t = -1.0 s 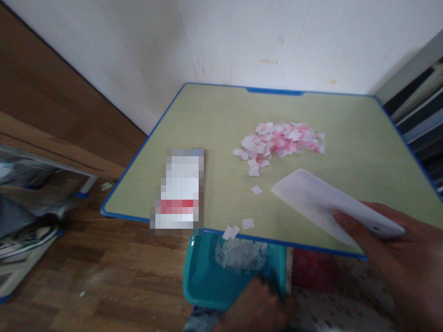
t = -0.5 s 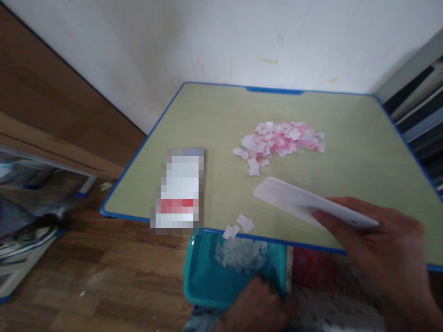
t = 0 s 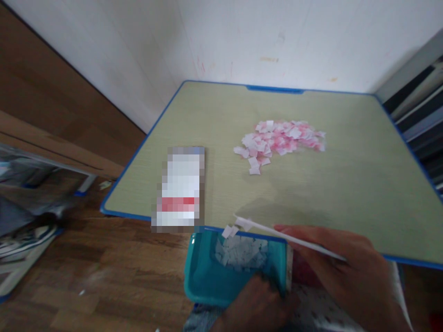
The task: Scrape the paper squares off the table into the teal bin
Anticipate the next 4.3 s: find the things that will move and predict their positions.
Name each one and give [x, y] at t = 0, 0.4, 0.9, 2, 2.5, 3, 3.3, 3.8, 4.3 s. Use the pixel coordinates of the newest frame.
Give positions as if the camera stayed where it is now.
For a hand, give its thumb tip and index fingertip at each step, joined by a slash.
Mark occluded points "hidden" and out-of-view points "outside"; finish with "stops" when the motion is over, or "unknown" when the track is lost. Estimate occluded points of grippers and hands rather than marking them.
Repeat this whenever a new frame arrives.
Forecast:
white plastic scraper: [287, 238] [292, 242] [290, 248] [291, 221] [271, 240] [331, 218] [312, 152] [304, 186] [336, 211]
white paper square: [247, 227] [246, 232] [244, 238] hidden hidden hidden hidden hidden hidden
left hand: [285, 306]/[288, 304] [285, 304]/[288, 301] [285, 303]/[287, 303] [282, 306]/[283, 306] [302, 281]/[305, 268] [276, 303]/[282, 304] [273, 306]/[278, 301] [269, 303]/[278, 297] [264, 299]/[277, 297]
right hand: [299, 241]/[276, 238] [303, 244]/[280, 243] [301, 252]/[282, 248] [323, 242]/[287, 225] [305, 264]/[271, 245] [351, 223]/[323, 220] [321, 149]/[318, 152] [315, 181]/[326, 180] [348, 208]/[355, 209]

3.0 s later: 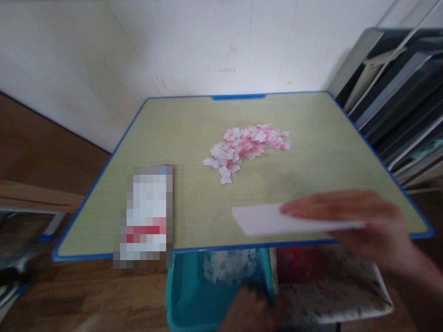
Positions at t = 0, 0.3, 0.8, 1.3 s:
white plastic scraper: [291, 219] [277, 154] [274, 188] [305, 207]
left hand: [272, 310]/[278, 311] [271, 315]/[274, 308] [266, 312]/[274, 303] [260, 310]/[273, 304]
right hand: [305, 222]/[285, 223] [284, 150]/[283, 152] [282, 182]/[292, 179] [314, 202]/[322, 202]

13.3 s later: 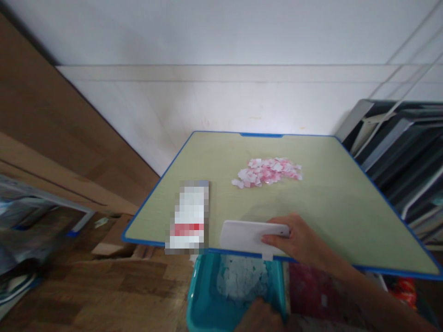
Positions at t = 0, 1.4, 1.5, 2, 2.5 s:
white plastic scraper: [255, 238] [326, 221] stops
white paper square: [267, 255] hidden hidden hidden [268, 213]
right hand: [262, 239]/[272, 251] [335, 299]/[320, 281] [335, 297]/[321, 288] [348, 313]/[337, 317] [281, 218]/[276, 198]

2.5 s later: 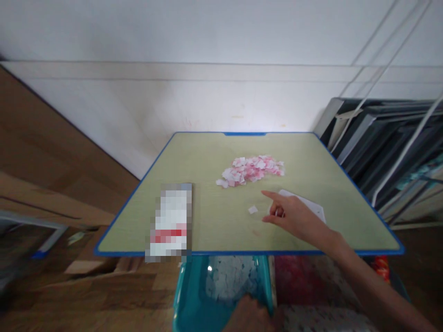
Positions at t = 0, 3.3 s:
white plastic scraper: [305, 207] [282, 213]
right hand: [265, 214]/[260, 194] [288, 216]/[285, 216]

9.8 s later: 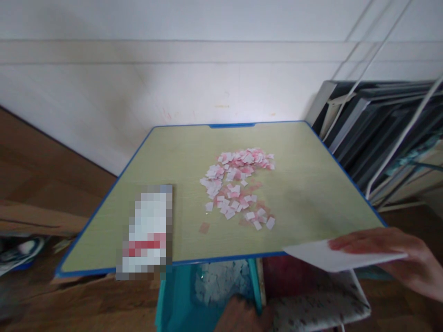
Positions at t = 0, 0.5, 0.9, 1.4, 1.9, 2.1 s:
white plastic scraper: [339, 255] [320, 242] [311, 251] [252, 258] [309, 248] [304, 257]
white paper square: [270, 223] [271, 236] [264, 248] hidden hidden hidden
white paper square: [258, 224] [258, 224] [258, 224] [258, 224] [259, 225] [252, 244]
right hand: [364, 264]/[343, 255] [341, 260]/[324, 249] [334, 267]/[315, 256] [266, 266]/[246, 268] [321, 264]/[306, 252] [320, 274]/[305, 259]

